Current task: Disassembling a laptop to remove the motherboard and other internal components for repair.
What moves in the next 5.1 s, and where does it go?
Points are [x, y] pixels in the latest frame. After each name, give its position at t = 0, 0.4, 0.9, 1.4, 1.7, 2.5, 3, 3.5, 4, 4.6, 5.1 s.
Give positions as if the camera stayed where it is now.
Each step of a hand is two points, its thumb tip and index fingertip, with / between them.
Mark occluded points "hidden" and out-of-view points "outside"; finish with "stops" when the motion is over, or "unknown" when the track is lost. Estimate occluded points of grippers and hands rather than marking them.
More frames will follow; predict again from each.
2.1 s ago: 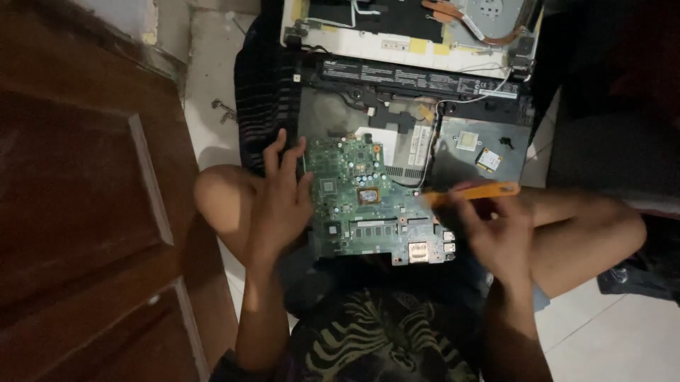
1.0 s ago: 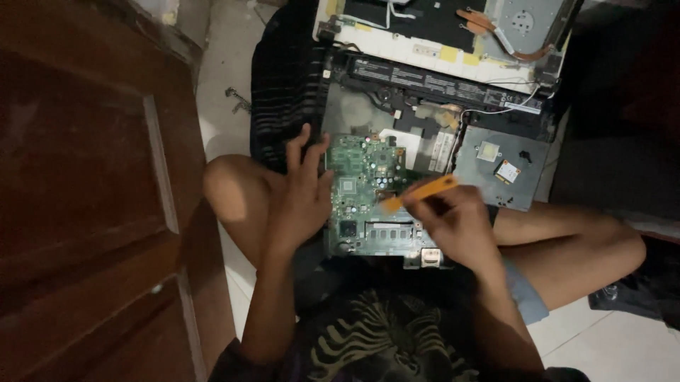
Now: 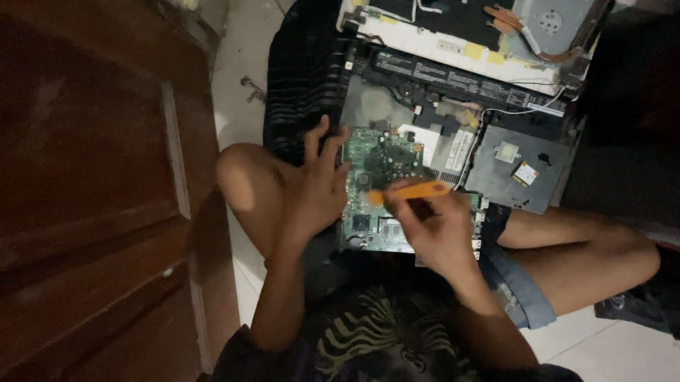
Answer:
green laptop motherboard: [405, 198] [402, 200] [401, 200] [404, 203] [406, 203] [395, 210] [381, 224] [338, 277] [372, 314] [365, 302] [366, 295]
orange cleaning brush: [405, 193] [367, 228] [414, 214] [447, 231] [495, 233] [478, 256] [464, 275] [447, 310] [470, 310] [457, 294] [452, 286]
left hand: [345, 164]/[347, 136] [343, 164]/[348, 136] [343, 165]/[347, 134] [343, 165]/[346, 138] [343, 165]/[348, 136] [333, 185]/[304, 153] [319, 247]/[317, 238] [294, 296]/[298, 279] [299, 304]/[328, 299] [320, 296]/[324, 292] [319, 292]/[318, 288]
right hand: [390, 197]/[388, 193] [359, 234]/[357, 223] [399, 218]/[395, 215] [433, 236]/[434, 230] [472, 240]/[472, 234] [478, 252]/[464, 254] [462, 276]/[454, 268] [430, 312]/[432, 311] [448, 311]/[451, 300] [436, 295]/[429, 281] [429, 289]/[420, 274]

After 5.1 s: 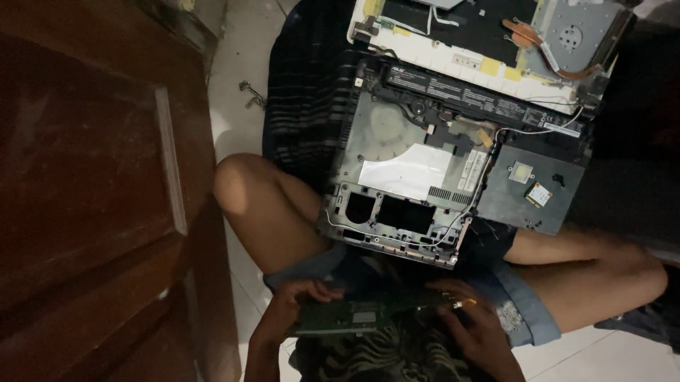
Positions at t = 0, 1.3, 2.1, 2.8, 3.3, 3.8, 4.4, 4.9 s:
green laptop motherboard: [374, 312] [372, 309] [339, 280] [332, 259] [325, 240] [398, 180] [409, 179] [439, 177]
orange cleaning brush: [463, 303] [465, 303] [456, 326] [476, 59] [488, 65] stops
left hand: [325, 308]/[324, 303] [326, 311]/[320, 302] [301, 289]/[273, 281] unknown
right hand: [440, 307]/[430, 289] [441, 305]/[431, 293] [451, 336]/[446, 331] [499, 78]/[498, 61] outside [607, 244]/[599, 252] [595, 229]/[595, 243] [597, 230]/[596, 243]

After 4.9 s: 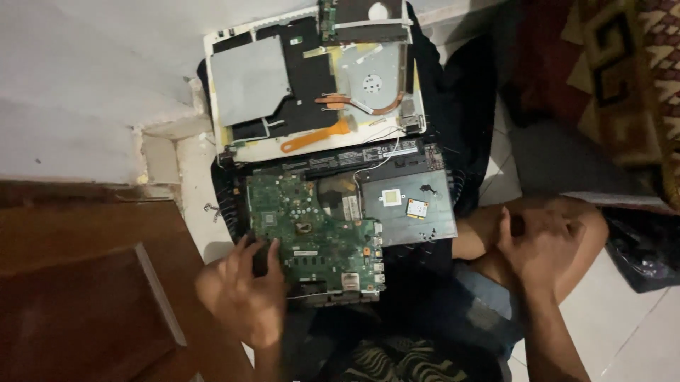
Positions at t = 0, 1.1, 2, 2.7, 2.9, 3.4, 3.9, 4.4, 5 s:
green laptop motherboard: [311, 236] [313, 239] [308, 249] [313, 246] [312, 246] [319, 257] [322, 261] [336, 268] [341, 263]
black laptop bottom chassis with battery: [342, 214] [342, 214] [342, 214] [344, 215] [344, 214] [349, 223] [350, 226] [360, 229] [356, 239]
left hand: [275, 242]/[263, 247] [269, 254]/[272, 249] [265, 267]/[271, 262] [262, 258]/[240, 249] [270, 260]/[267, 253] [275, 272]/[273, 267] [278, 277]/[276, 276] [287, 285]/[269, 284] [283, 283]/[292, 278]
right hand: [507, 210]/[520, 220] [507, 224]/[521, 232] [394, 287]/[391, 264] [371, 279]/[369, 274] [371, 280]/[371, 270] [378, 289]/[379, 289] [380, 292]/[373, 279] [399, 295]/[409, 274] [333, 173]/[343, 178]

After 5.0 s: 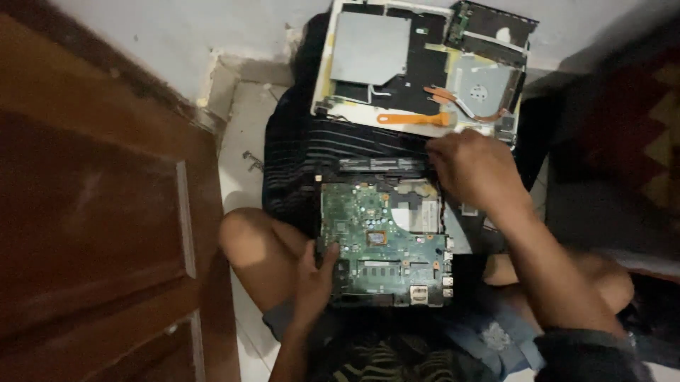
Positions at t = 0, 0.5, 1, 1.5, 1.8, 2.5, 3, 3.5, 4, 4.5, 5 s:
green laptop motherboard: [382, 246] [381, 244] [374, 234] [350, 214] [348, 212] [367, 210] stops
black laptop bottom chassis with battery: [419, 225] [412, 225] [413, 215] [400, 199] [408, 197] stops
small black screwdriver: hidden hidden hidden [506, 234] [521, 239] [606, 286] [583, 280] [578, 277] [575, 272] [575, 270] [574, 266]
small wireless card with white label: [491, 217] [491, 217] [491, 217] [491, 217] [491, 217] [491, 217] [487, 218] [483, 219] [474, 219] stops
left hand: [333, 244]/[335, 244] [331, 246]/[331, 253] [328, 230]/[329, 228] [327, 197]/[312, 194] [323, 199]/[315, 204] [472, 229]/[478, 213] [467, 206]/[481, 204] [487, 214]/[485, 201] [469, 192]/[471, 190] [462, 200]/[492, 193] [475, 194]/[496, 188]
right hand: [434, 155]/[439, 163] [411, 148]/[422, 146] [651, 80]/[623, 96] [499, 247]/[499, 247] [504, 239]/[506, 238] [605, 280]/[603, 281] [583, 273]/[583, 275] [579, 273]/[579, 272] [575, 270]/[576, 270] [576, 266]/[576, 264] [575, 262]/[576, 257]

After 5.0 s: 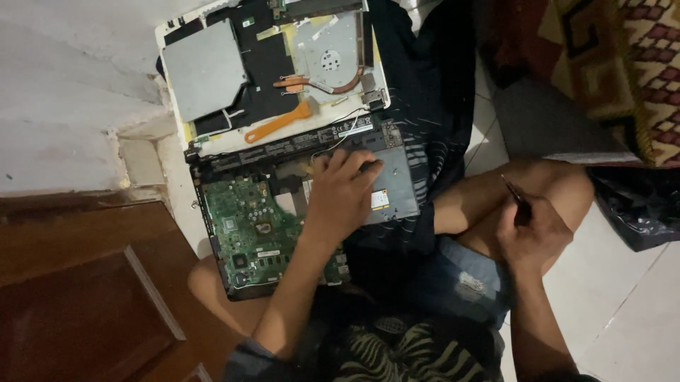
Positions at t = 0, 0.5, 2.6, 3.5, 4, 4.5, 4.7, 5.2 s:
small black screwdriver: [517, 199] [517, 198] [520, 212] [514, 216] [510, 213] [510, 217] [567, 247] [549, 282]
left hand: [366, 177]/[380, 165] [368, 172]/[372, 168] [236, 262]/[226, 293] [368, 282]/[354, 283] [381, 299]/[355, 277] [412, 278]/[428, 255] [402, 281]/[422, 256] [405, 281]/[405, 267]
right hand: [517, 195]/[517, 187] [517, 196]/[516, 190] [519, 213]/[522, 214] [512, 216]/[515, 212] [509, 212]/[516, 218] [509, 218]/[514, 212] [569, 234]/[559, 237] [545, 286]/[547, 289]

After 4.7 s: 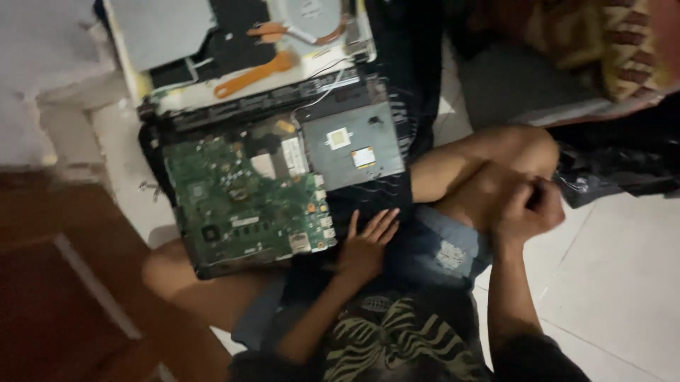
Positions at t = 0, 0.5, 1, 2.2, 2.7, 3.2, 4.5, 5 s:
small black screwdriver: [534, 195] [509, 242] [519, 238] [503, 235] hidden hidden [474, 152] [493, 157]
left hand: [379, 250]/[398, 223] [381, 251]/[381, 236] [373, 248]/[371, 237] [385, 251]/[374, 243] [385, 248]/[380, 240] [385, 260]/[393, 225] [417, 233]/[418, 219] [370, 181]/[367, 177]
right hand: [536, 183]/[527, 187] [505, 245]/[507, 248] [519, 238]/[515, 244] [491, 238]/[499, 241] [495, 219]/[495, 222] [539, 203]/[533, 197] [461, 157]/[460, 164] [496, 177]/[505, 175]

